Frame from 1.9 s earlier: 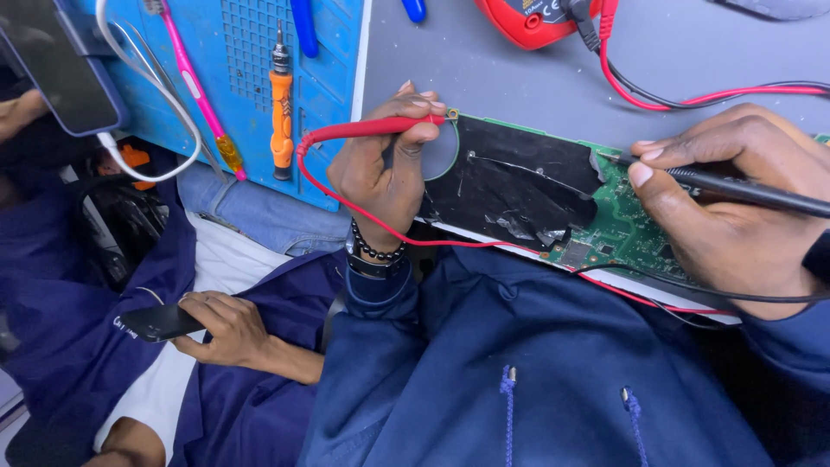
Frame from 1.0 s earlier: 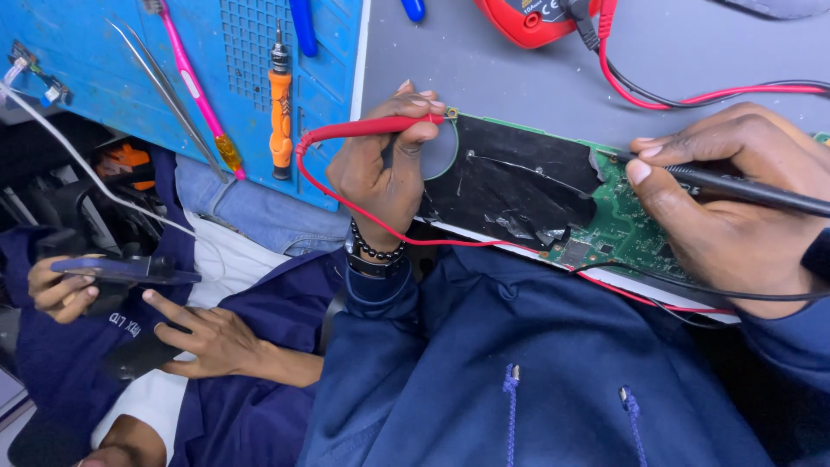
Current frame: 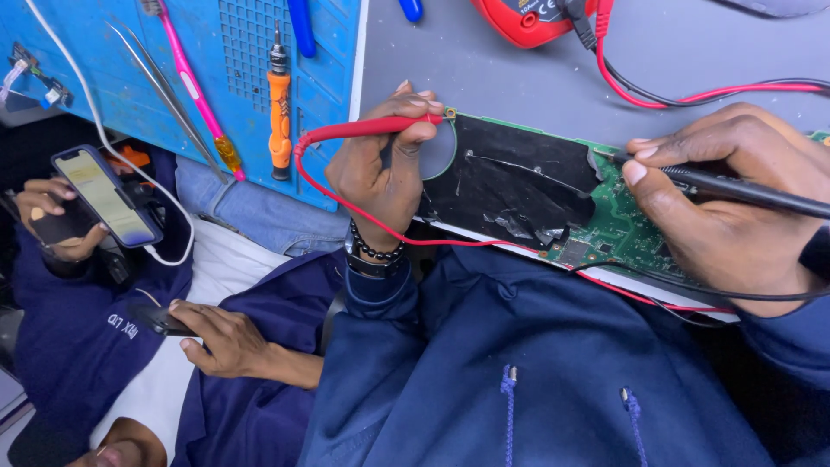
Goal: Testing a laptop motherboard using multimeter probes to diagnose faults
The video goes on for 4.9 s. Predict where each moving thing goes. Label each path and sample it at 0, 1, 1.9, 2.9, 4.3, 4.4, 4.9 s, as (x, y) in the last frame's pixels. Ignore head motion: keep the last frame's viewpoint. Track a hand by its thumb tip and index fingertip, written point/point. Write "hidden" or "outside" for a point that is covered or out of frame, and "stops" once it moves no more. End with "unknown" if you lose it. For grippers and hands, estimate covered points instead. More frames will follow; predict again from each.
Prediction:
black multimeter probe: (720, 184) (708, 207) (691, 218) (710, 201) (707, 204) (708, 204) (698, 216)
right hand: (630, 145)/(658, 163) (618, 164)/(644, 177) (607, 175)/(631, 194) (624, 155)/(650, 171) (621, 158)/(647, 175) (624, 158)/(646, 177) (616, 173)/(642, 193)

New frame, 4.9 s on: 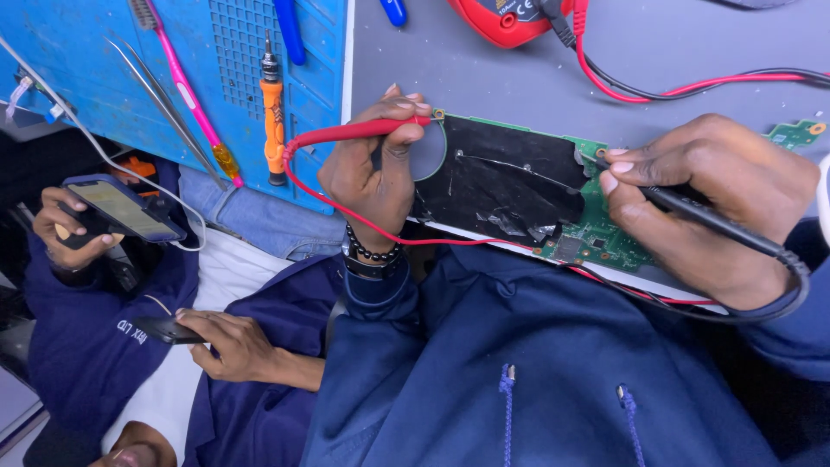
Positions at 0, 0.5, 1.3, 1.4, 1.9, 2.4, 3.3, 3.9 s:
red multimeter probe: (363, 128) (363, 128) (363, 129) (364, 131) (368, 291) (524, 288) (403, 385) (494, 340)
black multimeter probe: (685, 209) (686, 205) (689, 208) (715, 206) outside (804, 319) outside (824, 372)
green laptop motherboard: (577, 198) (577, 198) (577, 198) (577, 198) (577, 198) (573, 210) (399, 229) (599, 265)
left hand: (407, 124)/(409, 117) (407, 124)/(409, 117) (408, 123)/(411, 117) (408, 127)/(412, 118) (405, 258)/(419, 243) (549, 299)/(537, 238) (423, 339)/(440, 340) (556, 324)/(549, 338)
right hand: (603, 169)/(628, 188) (604, 165)/(632, 183) (608, 165)/(632, 187) (612, 163)/(639, 176) outside (679, 308)/(773, 261) outside/(751, 428) (712, 323)/(773, 316)

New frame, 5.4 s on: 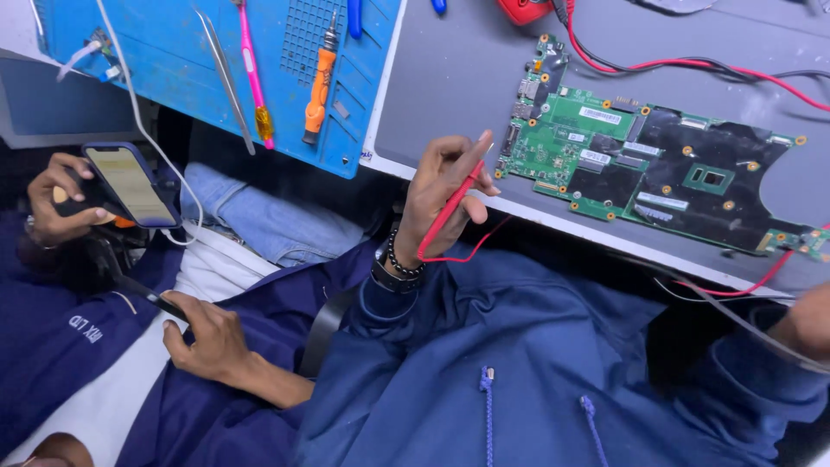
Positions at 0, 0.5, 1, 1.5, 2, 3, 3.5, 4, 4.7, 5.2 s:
red multimeter probe: (451, 208) (436, 187) (449, 172) (443, 179) (440, 184) (444, 183) stops
black multimeter probe: hidden (746, 249) (714, 276) (661, 166) (620, 124) (633, 120) (632, 118) (629, 122) (635, 146) (628, 142)
left hand: (486, 206)/(484, 140) (477, 168)/(458, 144) (476, 160)/(484, 150) (471, 171)/(480, 184) (472, 176)/(480, 184) (471, 176)/(473, 173) (472, 180)/(474, 176) (475, 188)/(474, 186) (466, 173)/(471, 175) (475, 177)/(472, 174)

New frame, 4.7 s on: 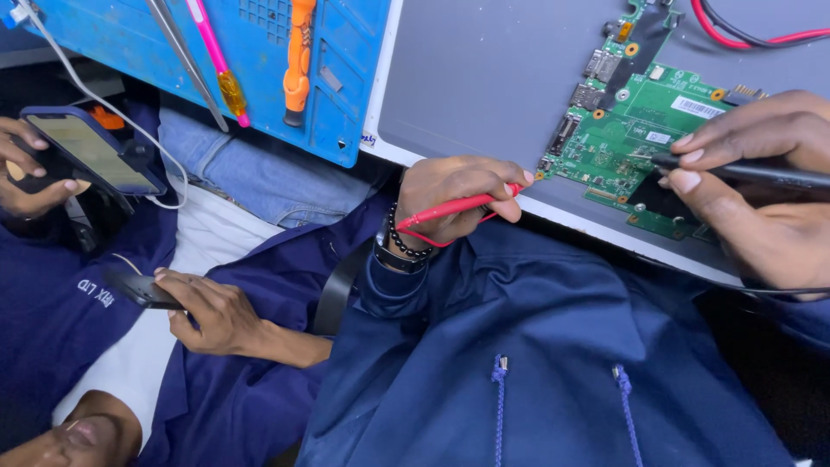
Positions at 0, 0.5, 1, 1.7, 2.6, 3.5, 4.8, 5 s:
black multimeter probe: (750, 173) (743, 170) (717, 197) stops
left hand: (497, 183)/(504, 189) (508, 186)/(505, 187) (511, 188)/(509, 191) stops
right hand: (681, 164)/(706, 153) (663, 168)/(682, 159) (635, 168)/(660, 166) (632, 174)/(655, 169) (633, 174)/(654, 170) (633, 177)/(650, 166) (634, 177)/(656, 176) (636, 179)/(655, 171)

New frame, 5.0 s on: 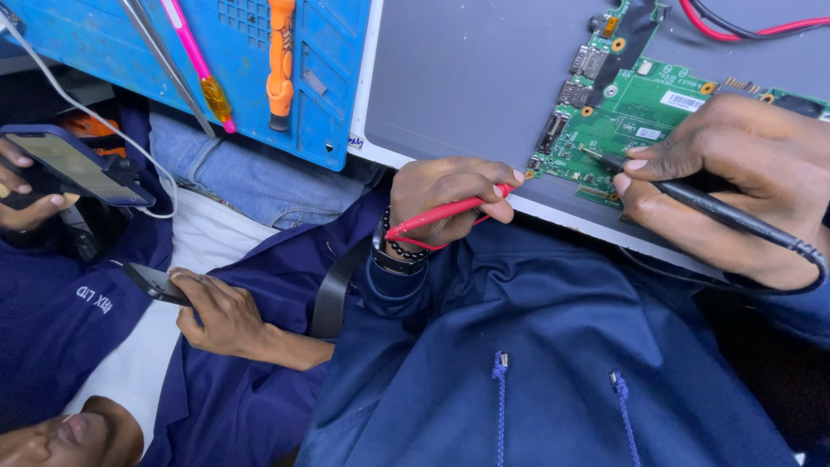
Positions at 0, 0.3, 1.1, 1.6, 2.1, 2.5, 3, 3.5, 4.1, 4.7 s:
left hand: (502, 192)/(496, 193) (504, 194)/(496, 192) (505, 192)/(498, 191) (503, 192)/(497, 193) (513, 204)/(498, 195) (506, 197)/(502, 192) stops
right hand: (618, 180)/(637, 173) (618, 180)/(639, 178) (617, 179)/(639, 177) (616, 175)/(640, 174) (616, 180)/(638, 177) (617, 177)/(647, 184) (614, 179)/(650, 187) (615, 178)/(651, 185) (616, 179)/(654, 191) (617, 183)/(646, 183)

